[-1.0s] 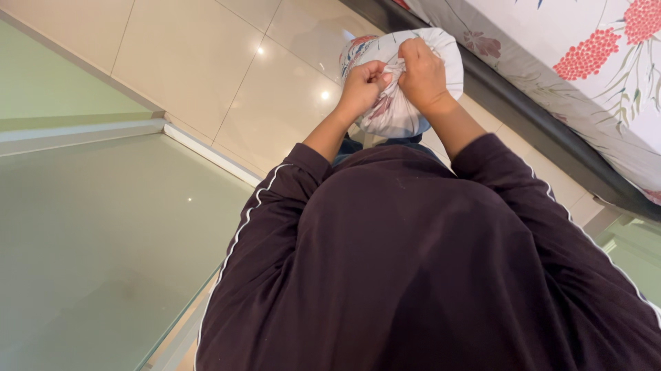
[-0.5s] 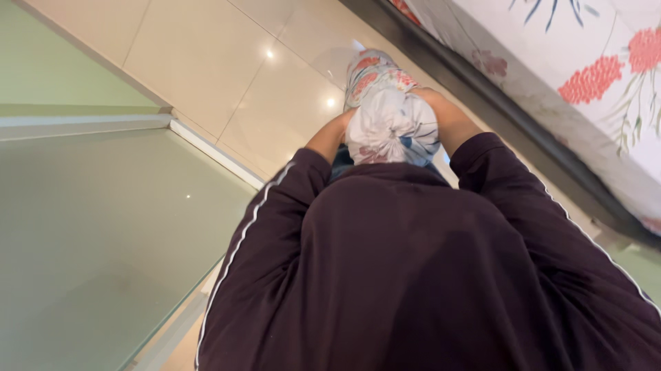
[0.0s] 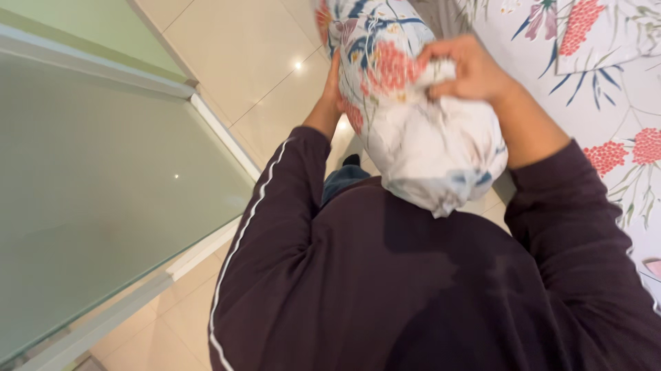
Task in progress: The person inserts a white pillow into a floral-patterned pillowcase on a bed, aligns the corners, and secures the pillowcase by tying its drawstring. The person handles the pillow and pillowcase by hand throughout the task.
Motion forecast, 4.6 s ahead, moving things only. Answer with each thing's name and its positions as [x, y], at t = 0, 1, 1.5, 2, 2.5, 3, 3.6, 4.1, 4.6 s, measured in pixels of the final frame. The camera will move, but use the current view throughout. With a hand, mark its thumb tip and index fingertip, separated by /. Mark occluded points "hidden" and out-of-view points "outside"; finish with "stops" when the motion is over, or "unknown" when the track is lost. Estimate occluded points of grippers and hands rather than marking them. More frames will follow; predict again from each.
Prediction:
bolster pillow in floral drawstring pillowcase: [403, 98] outside [399, 19] [385, 60] [391, 66] [383, 72] [389, 69] stops
left hand: [339, 44]/[374, 48] [366, 31]/outside [371, 50]/[368, 28] [366, 51]/[379, 41] [392, 65]/[383, 82] [392, 73]/[395, 81] [397, 35]/[393, 40] [403, 42]/[408, 34] [402, 51]/outside
right hand: [431, 95]/[423, 71] [408, 28]/[417, 1] [418, 23]/outside [422, 9]/[421, 29] outside [403, 65]/[407, 67] [421, 41]/[421, 42] [441, 32]/[439, 33] [418, 46]/[418, 41]

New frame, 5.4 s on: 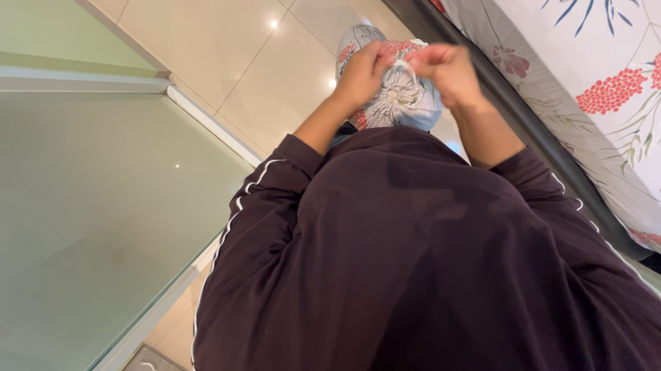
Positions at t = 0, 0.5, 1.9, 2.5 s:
left hand: [389, 59]/[381, 60] [349, 53]/[351, 57] [396, 65]/[392, 81] [391, 78]/[384, 30]
right hand: [417, 67]/[415, 59] [449, 65]/[448, 51] [396, 74]/[402, 68] [400, 73]/[401, 69]

